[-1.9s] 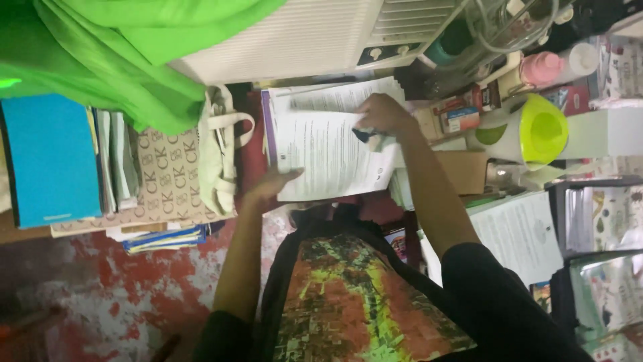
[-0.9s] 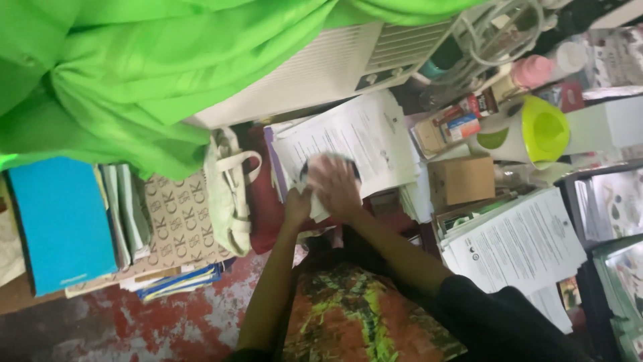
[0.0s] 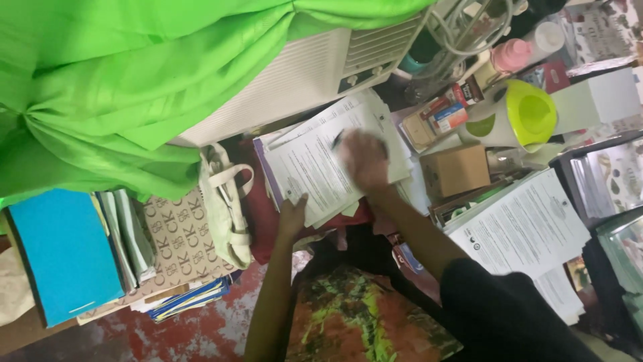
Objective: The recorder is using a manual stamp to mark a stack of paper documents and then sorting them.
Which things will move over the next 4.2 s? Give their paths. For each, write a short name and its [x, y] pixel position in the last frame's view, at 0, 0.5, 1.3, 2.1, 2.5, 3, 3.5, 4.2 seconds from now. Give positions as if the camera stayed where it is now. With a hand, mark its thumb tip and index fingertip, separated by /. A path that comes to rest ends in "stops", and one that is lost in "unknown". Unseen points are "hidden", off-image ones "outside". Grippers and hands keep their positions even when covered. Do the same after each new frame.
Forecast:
small black and white cloth: [359, 147] [320, 188] [340, 172] [353, 148] [310, 171] [337, 124] [363, 141] [343, 178]
left hand: [303, 196]/[304, 199] [293, 188]/[288, 200] [299, 188]/[291, 201] [299, 188]/[294, 202] [298, 187]/[291, 201] [299, 188]/[295, 206] [304, 196]/[306, 213] [299, 205]/[300, 219]
right hand: [339, 154]/[340, 143] [305, 201]/[299, 184] [319, 184]/[312, 170] [334, 161]/[332, 143] [297, 187]/[288, 171] [319, 143]/[321, 121] [348, 151]/[349, 138] [326, 183]/[325, 173]

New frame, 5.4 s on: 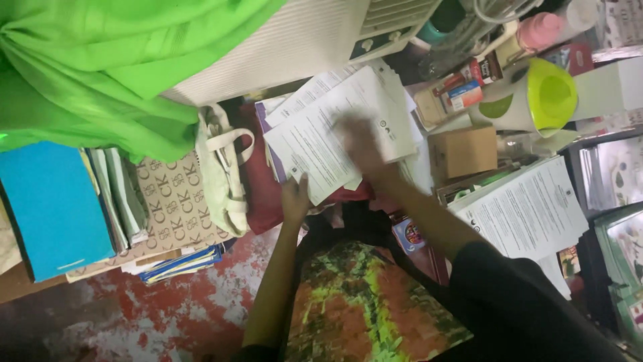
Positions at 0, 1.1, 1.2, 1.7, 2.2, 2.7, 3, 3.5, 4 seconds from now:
printed white paper sheet: [341, 135] [348, 140] [348, 142] [345, 143] [345, 147] [347, 152] [339, 152] [351, 150] [344, 148]
small black and white cloth: [352, 127] [314, 154] [324, 133] [321, 139] [379, 84] [317, 152] [375, 84] [335, 144] [326, 137]
left hand: [303, 178]/[307, 183] [313, 192]/[313, 205] [313, 189]/[314, 204] [306, 179]/[307, 192] [306, 180]/[305, 202] [311, 194]/[310, 210] [311, 189]/[313, 207] [309, 191]/[315, 205] [303, 195]/[308, 198]
right hand: [341, 139]/[337, 127] [297, 169]/[293, 164] [306, 144]/[301, 137] [310, 145]/[305, 126] [370, 82]/[367, 76] [298, 160]/[295, 156] [363, 91]/[364, 76] [315, 157]/[312, 148] [315, 142]/[313, 129]

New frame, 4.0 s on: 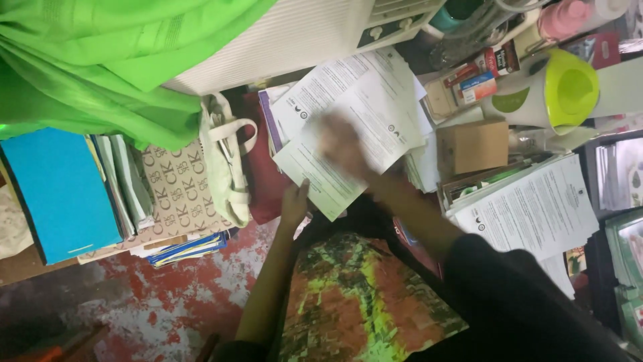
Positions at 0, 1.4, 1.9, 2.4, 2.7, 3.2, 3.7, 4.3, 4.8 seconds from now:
printed white paper sheet: [349, 143] [332, 140] [368, 155] [341, 141] [349, 134] [346, 138] [353, 144] [352, 138] [341, 160]
small black and white cloth: [331, 131] [405, 91] [378, 118] [351, 145] [327, 152] [400, 99] [340, 130] [315, 155] [389, 82]
left hand: [305, 188]/[310, 192] [293, 186]/[293, 209] [295, 190]/[301, 184] [291, 166]/[277, 156] [307, 165]/[310, 167] [313, 176]/[319, 184] [319, 186]/[324, 202] [307, 174]/[310, 189] [300, 193]/[302, 212]
right hand: [319, 135]/[317, 122] [402, 81]/[412, 62] [476, 104]/[489, 97] [353, 150]/[350, 125] [317, 164]/[311, 141] [386, 107]/[393, 86] [325, 140]/[317, 126] [300, 172]/[293, 161] [384, 73]/[390, 56]

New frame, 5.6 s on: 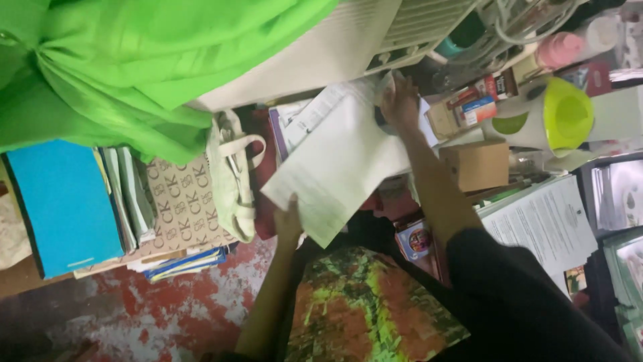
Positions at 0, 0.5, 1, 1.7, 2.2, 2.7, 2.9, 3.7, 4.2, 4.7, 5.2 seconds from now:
printed white paper sheet: [336, 168] [337, 155] [307, 160] [334, 170] [351, 172] [354, 168] [357, 169] [319, 159] [296, 170] [351, 157] [340, 170]
small black and white cloth: [389, 101] [339, 143] [362, 139] [377, 111] [348, 136] [323, 179] [345, 153] [330, 175] [385, 106] [332, 176] [360, 137]
left hand: [299, 191]/[303, 203] [311, 193]/[318, 212] [299, 193]/[299, 199] [305, 203]/[308, 204] [313, 196]/[318, 214] [309, 191]/[310, 194] [315, 193]/[318, 205] [318, 202]/[309, 193] [275, 216]/[267, 209] [306, 189]/[305, 197] [305, 193]/[304, 203]
right hand: [383, 93]/[388, 82] [321, 153]/[316, 138] [378, 138]/[368, 128] [367, 115]/[371, 96] [333, 141]/[329, 121] [315, 185]/[306, 168] [330, 155]/[324, 139] [318, 188]/[311, 170] [387, 101]/[392, 88] [317, 182]/[310, 170] [353, 149]/[353, 125]

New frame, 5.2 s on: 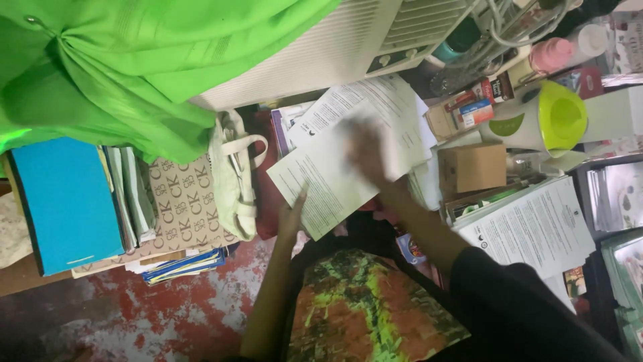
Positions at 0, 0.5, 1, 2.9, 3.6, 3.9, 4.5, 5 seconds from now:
printed white paper sheet: [340, 171] [351, 169] [340, 168] [346, 157] [349, 167] [354, 170] [342, 152] [315, 163]
small black and white cloth: [359, 139] [385, 107] [383, 155] [358, 154] [341, 147] [340, 146] [338, 173] [402, 113]
left hand: [305, 194]/[304, 205] [308, 190]/[311, 207] [288, 171]/[292, 181] [317, 192]/[317, 194] [318, 202]/[321, 219] [322, 203]/[326, 220] [323, 193]/[325, 210] [290, 199]/[287, 201]
right hand: [353, 150]/[352, 127] [368, 109]/[371, 94] [388, 150]/[391, 134] [355, 160]/[359, 153] [337, 154]/[330, 142] [324, 150]/[318, 143] [324, 182]/[320, 171] [391, 118]/[383, 104]

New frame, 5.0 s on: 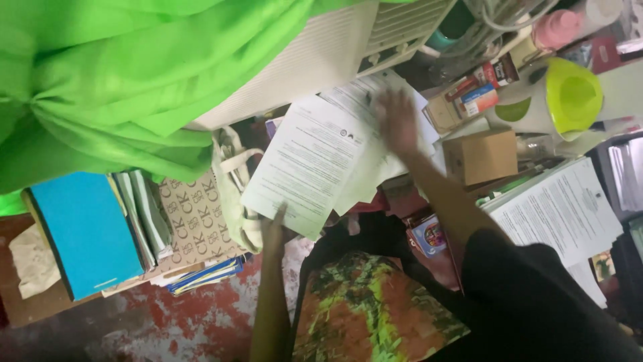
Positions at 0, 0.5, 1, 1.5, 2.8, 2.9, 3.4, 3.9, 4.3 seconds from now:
printed white paper sheet: [306, 166] [327, 166] [305, 159] [352, 167] [343, 162] [342, 164] [347, 161] [314, 172] [386, 190]
small black and white cloth: [388, 109] [352, 120] [449, 111] [347, 161] [355, 120] [372, 99] [337, 175] [401, 111] [418, 206]
left hand: [284, 205]/[283, 206] [314, 209]/[309, 203] [287, 218]/[295, 208] [297, 184]/[281, 168] [311, 199]/[318, 207] [307, 197]/[316, 208] [312, 202]/[315, 208] [287, 218]/[289, 228] [337, 238]/[350, 226]
right hand: [377, 115]/[368, 101] [337, 129]/[328, 110] [465, 100]/[464, 98] [341, 169]/[335, 158] [339, 127]/[337, 111] [358, 104]/[359, 89] [321, 186]/[315, 169] [394, 107]/[397, 96] [445, 170]/[406, 175]

